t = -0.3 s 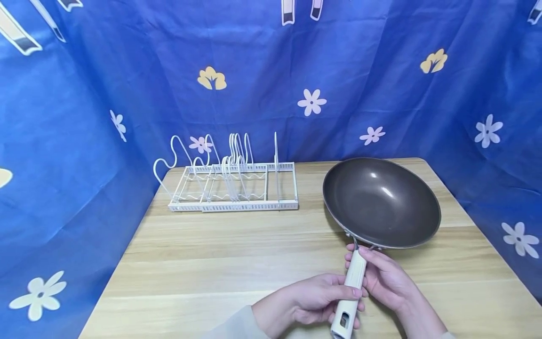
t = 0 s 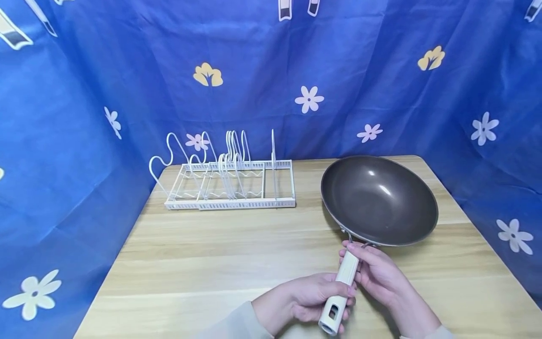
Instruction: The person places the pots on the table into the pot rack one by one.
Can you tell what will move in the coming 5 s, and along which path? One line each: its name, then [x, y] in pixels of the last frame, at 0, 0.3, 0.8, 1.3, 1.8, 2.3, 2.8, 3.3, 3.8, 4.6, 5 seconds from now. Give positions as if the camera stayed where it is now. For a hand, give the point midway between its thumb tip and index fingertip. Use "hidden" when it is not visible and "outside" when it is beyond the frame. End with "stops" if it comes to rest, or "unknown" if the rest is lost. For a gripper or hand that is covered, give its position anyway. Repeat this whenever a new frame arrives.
white wok with dark interior: [379, 202] [380, 202] [381, 204] [379, 197] [372, 185] [363, 164] [346, 147] [322, 123] [290, 106] [236, 118] [239, 127]
left hand: [342, 296] [340, 295] [339, 295] [337, 305] [331, 293] [320, 286] [306, 280] [287, 270] [268, 266] [265, 266] [269, 269]
right hand: [332, 246] [327, 247] [326, 250] [322, 252] [314, 252] [306, 245] [292, 238] [271, 229] [247, 224] [225, 234] [229, 234]

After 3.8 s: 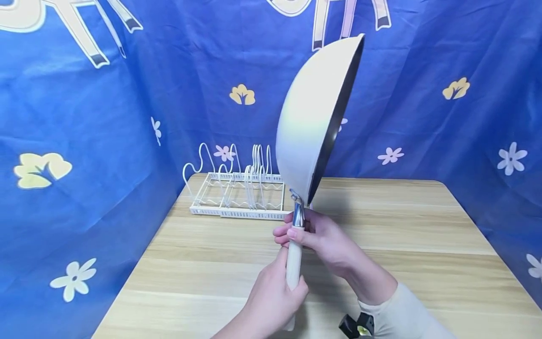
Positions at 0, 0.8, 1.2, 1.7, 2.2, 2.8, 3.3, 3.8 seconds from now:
white wok with dark interior: [317, 122] [267, 130] [268, 139] [279, 148] [280, 155] [281, 159] stops
left hand: [287, 272] [284, 271] [286, 275] [291, 273] [293, 269] [294, 266] [294, 261] [294, 266]
right hand: [270, 228] [249, 235] [252, 236] [263, 233] [266, 234] [267, 233] [268, 232] [276, 235]

